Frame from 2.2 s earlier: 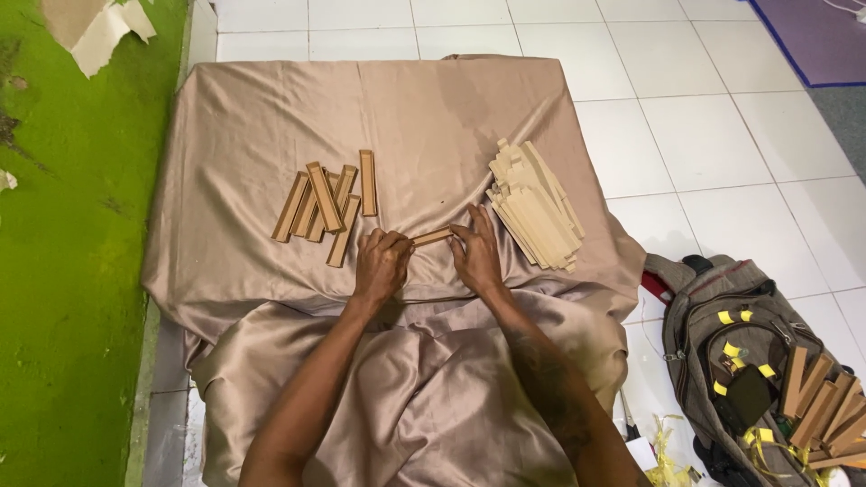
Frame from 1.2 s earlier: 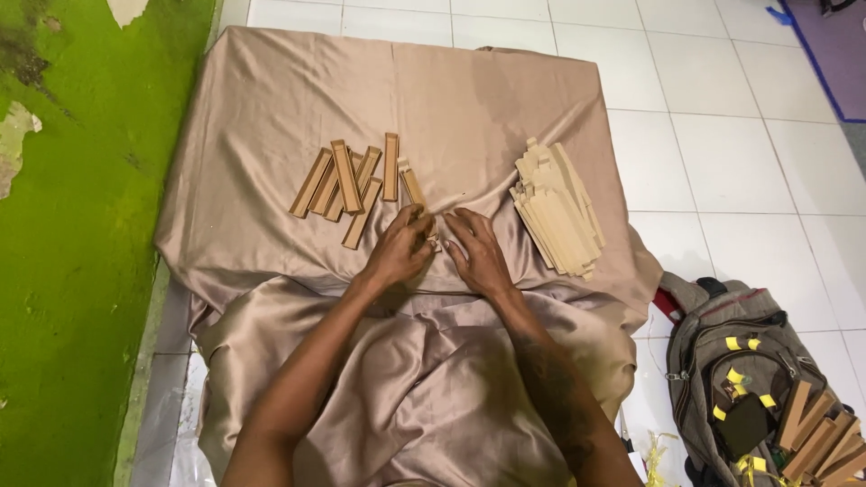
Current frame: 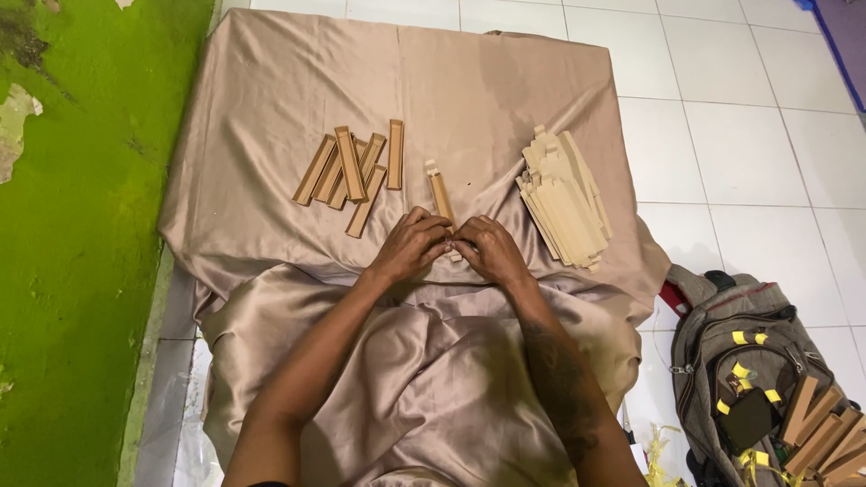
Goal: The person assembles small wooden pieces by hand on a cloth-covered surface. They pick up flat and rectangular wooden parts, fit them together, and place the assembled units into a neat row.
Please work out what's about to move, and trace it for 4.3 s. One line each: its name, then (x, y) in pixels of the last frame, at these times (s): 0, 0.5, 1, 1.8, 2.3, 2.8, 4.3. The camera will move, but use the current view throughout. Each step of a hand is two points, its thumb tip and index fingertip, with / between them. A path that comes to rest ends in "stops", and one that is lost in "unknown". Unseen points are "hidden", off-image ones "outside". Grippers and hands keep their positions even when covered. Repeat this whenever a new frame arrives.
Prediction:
narrow brown cardboard tray: (442, 206) (442, 205) (438, 203) (455, 219) stops
left hand: (448, 249)/(446, 243) (449, 248)/(450, 238) (448, 259)/(461, 222) (431, 226)/(434, 216) (431, 228)/(434, 214) (432, 226)/(431, 216) (429, 235)/(441, 223)
right hand: (456, 246)/(456, 244) (454, 249)/(451, 243) (460, 250)/(461, 238) (482, 226)/(478, 217) (479, 235)/(477, 216) (469, 246)/(476, 210) (471, 220)/(471, 215)

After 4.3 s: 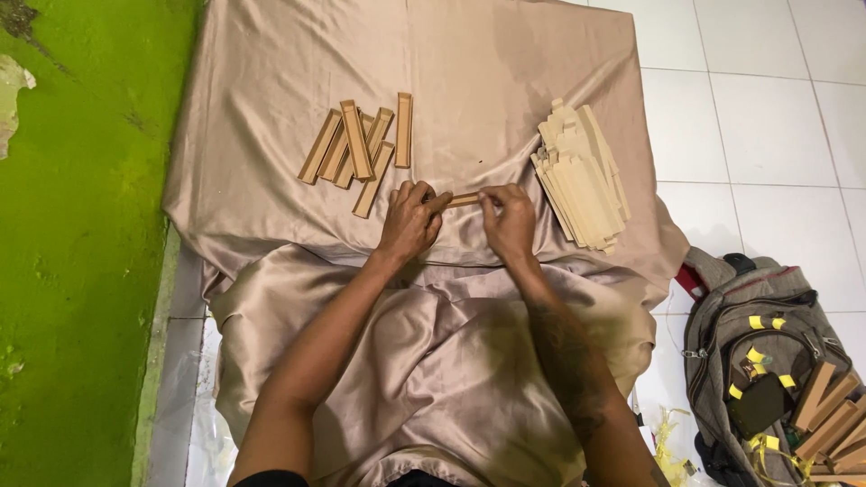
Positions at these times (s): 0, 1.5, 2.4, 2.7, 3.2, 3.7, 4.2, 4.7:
narrow brown cardboard tray: (460, 200) (444, 188) (453, 196) (451, 196) (452, 198) (451, 195) stops
left hand: (437, 215)/(450, 202) (445, 207)/(438, 186) (440, 228)/(451, 224) (445, 224)/(464, 207) (443, 227)/(456, 214) (441, 224)/(457, 214) (442, 226)/(460, 213) (443, 234)/(455, 218)
right hand: (481, 199)/(481, 194) (474, 213)/(476, 186) (460, 241)/(459, 226) (463, 247)/(459, 229) (454, 235)/(455, 223) (451, 231)/(455, 223) (452, 240)/(452, 236) (452, 222)/(455, 217)

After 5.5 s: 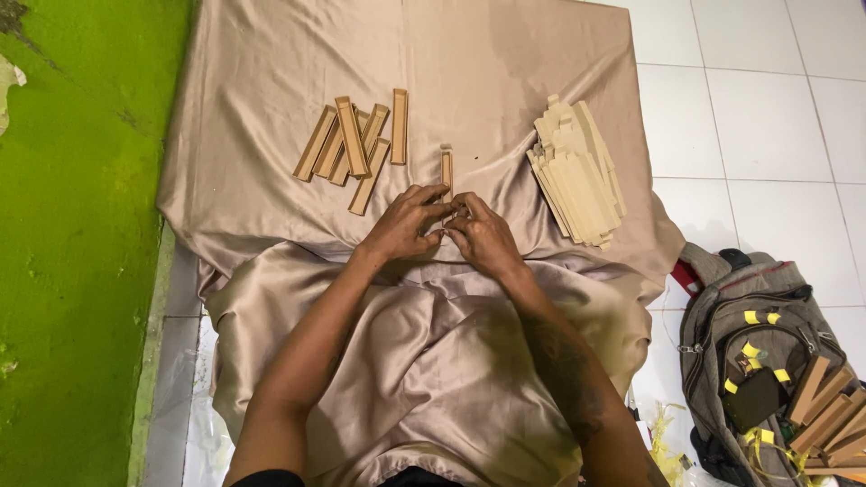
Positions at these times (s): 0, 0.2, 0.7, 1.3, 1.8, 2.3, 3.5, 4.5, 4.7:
narrow brown cardboard tray: (447, 188) (446, 188) (439, 191) (452, 208) (441, 187) (451, 190) (446, 187) (448, 209) (452, 206)
left hand: (439, 237)/(458, 208) (436, 238)/(456, 209) (441, 230)/(451, 213) (438, 209)/(438, 201) (440, 212)/(431, 190) (431, 241)/(447, 214) (441, 226)/(447, 218) (421, 212)/(430, 184) (414, 213)/(421, 197)
right hand: (450, 233)/(449, 231) (447, 232)/(448, 230) (477, 231)/(473, 222) (479, 225)/(479, 201) (460, 225)/(459, 196) (452, 243)/(449, 220) (449, 235)/(446, 226) (474, 226)/(467, 220) (489, 218)/(481, 209)

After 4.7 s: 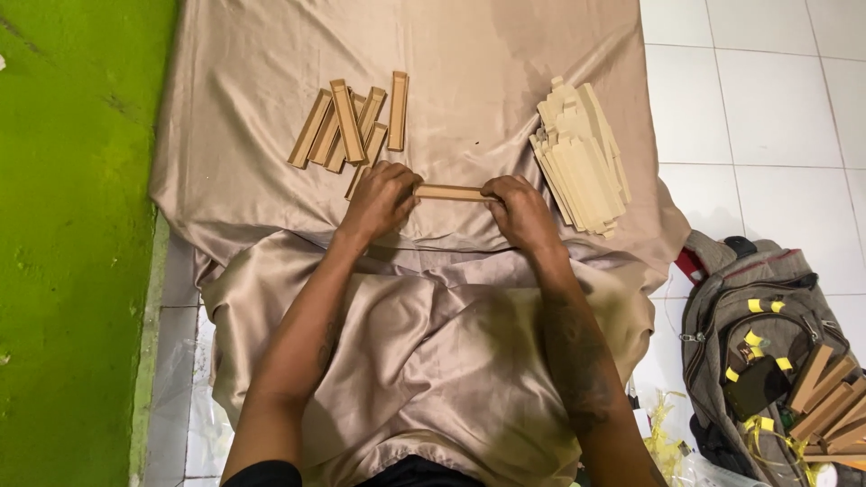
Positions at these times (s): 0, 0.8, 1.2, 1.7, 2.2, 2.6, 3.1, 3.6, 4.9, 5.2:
narrow brown cardboard tray: (452, 193) (448, 197) (449, 199) (448, 196) (459, 162) (417, 124) (397, 102) (385, 103) (394, 99) (382, 104)
narrow brown cardboard tray: (327, 133) (327, 133) (327, 133) (327, 133) (327, 133) (327, 133) (327, 133) (327, 133) (319, 120) (315, 117)
narrow brown cardboard tray: (359, 129) (359, 129) (359, 129) (359, 129) (359, 129) (359, 129) (359, 129) (359, 129) (334, 122) (327, 121)
narrow brown cardboard tray: (367, 162) (367, 162) (367, 162) (367, 162) (367, 162) (367, 162) (367, 162) (367, 162) (369, 116) (358, 117)
narrow brown cardboard tray: (398, 111) (398, 111) (398, 111) (398, 111) (398, 111) (398, 111) (398, 111) (398, 111) (387, 106) (374, 111)
left hand: (413, 201)/(420, 184) (439, 207)/(440, 194) (419, 203)/(419, 195) (417, 196)/(420, 186) (427, 212)/(415, 189) (426, 217)/(417, 194) (425, 217)/(416, 193) (424, 216)/(419, 191) (351, 167)/(320, 127) (345, 165)/(318, 122)
right hand: (490, 206)/(482, 197) (449, 212)/(447, 194) (473, 204)/(473, 194) (477, 212)/(471, 186) (482, 200)/(484, 191) (423, 162)/(430, 156) (410, 143)/(404, 140) (419, 153)/(403, 134) (378, 156)/(380, 133) (369, 158)/(366, 143)

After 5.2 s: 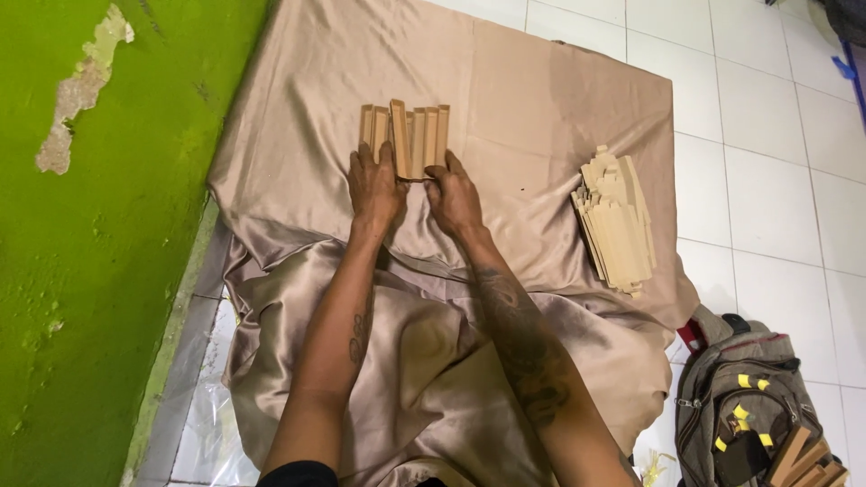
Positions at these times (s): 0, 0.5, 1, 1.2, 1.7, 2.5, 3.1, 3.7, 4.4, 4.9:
flat beige cardboard blank: hidden hidden hidden hidden hidden hidden hidden (619, 239) (616, 240) (700, 225)
left hand: (403, 187)/(386, 144) (394, 196)/(374, 147) (373, 199)/(352, 148) (369, 201)/(351, 163) (322, 175)/(295, 145) (405, 189)/(399, 177) (421, 208)/(419, 205) (434, 214)/(434, 210) stops
right hand: (427, 185)/(425, 170) (400, 197)/(425, 162) (391, 181)/(393, 169) (390, 175)/(391, 175) (348, 173)/(345, 174) (492, 207)/(495, 198) (603, 253)/(619, 244) (597, 248)/(606, 241) (604, 247)/(603, 241) (709, 233)/(698, 241)

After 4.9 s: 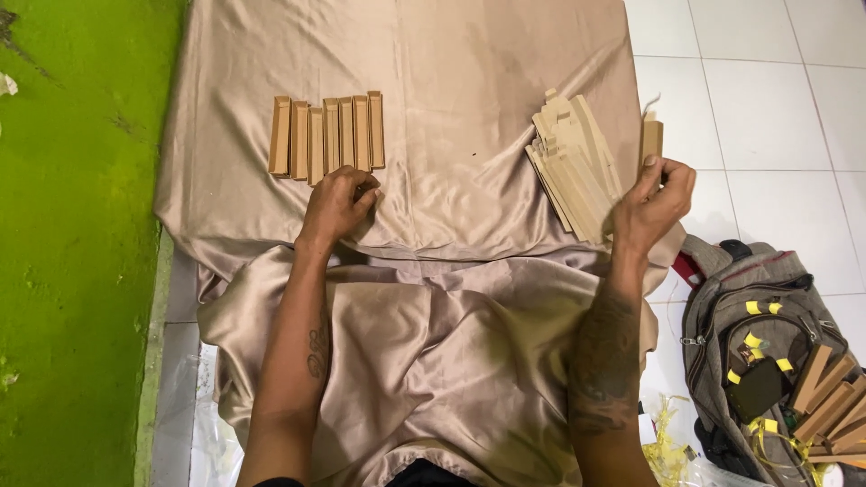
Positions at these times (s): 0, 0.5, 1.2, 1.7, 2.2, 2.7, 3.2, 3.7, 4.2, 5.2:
flat beige cardboard blank: (651, 152) (445, 197) (446, 200) (451, 190) stops
left hand: (374, 196)/(376, 188) (426, 217)/(432, 196) (419, 210)/(409, 211) (440, 213)/(442, 207) (453, 237)/(442, 211) (452, 237)/(434, 205) (453, 233)/(441, 207) (453, 234)/(431, 212) (453, 234)/(425, 204) (453, 233)/(435, 213)
right hand: (660, 159)/(652, 169) (446, 212)/(451, 210) (473, 215)/(469, 207) (469, 202)/(465, 201) (460, 229)/(451, 208) (493, 229)/(488, 208) (463, 225)/(449, 207) (479, 224)/(476, 209) (486, 221)/(481, 209) (482, 217)/(481, 208)

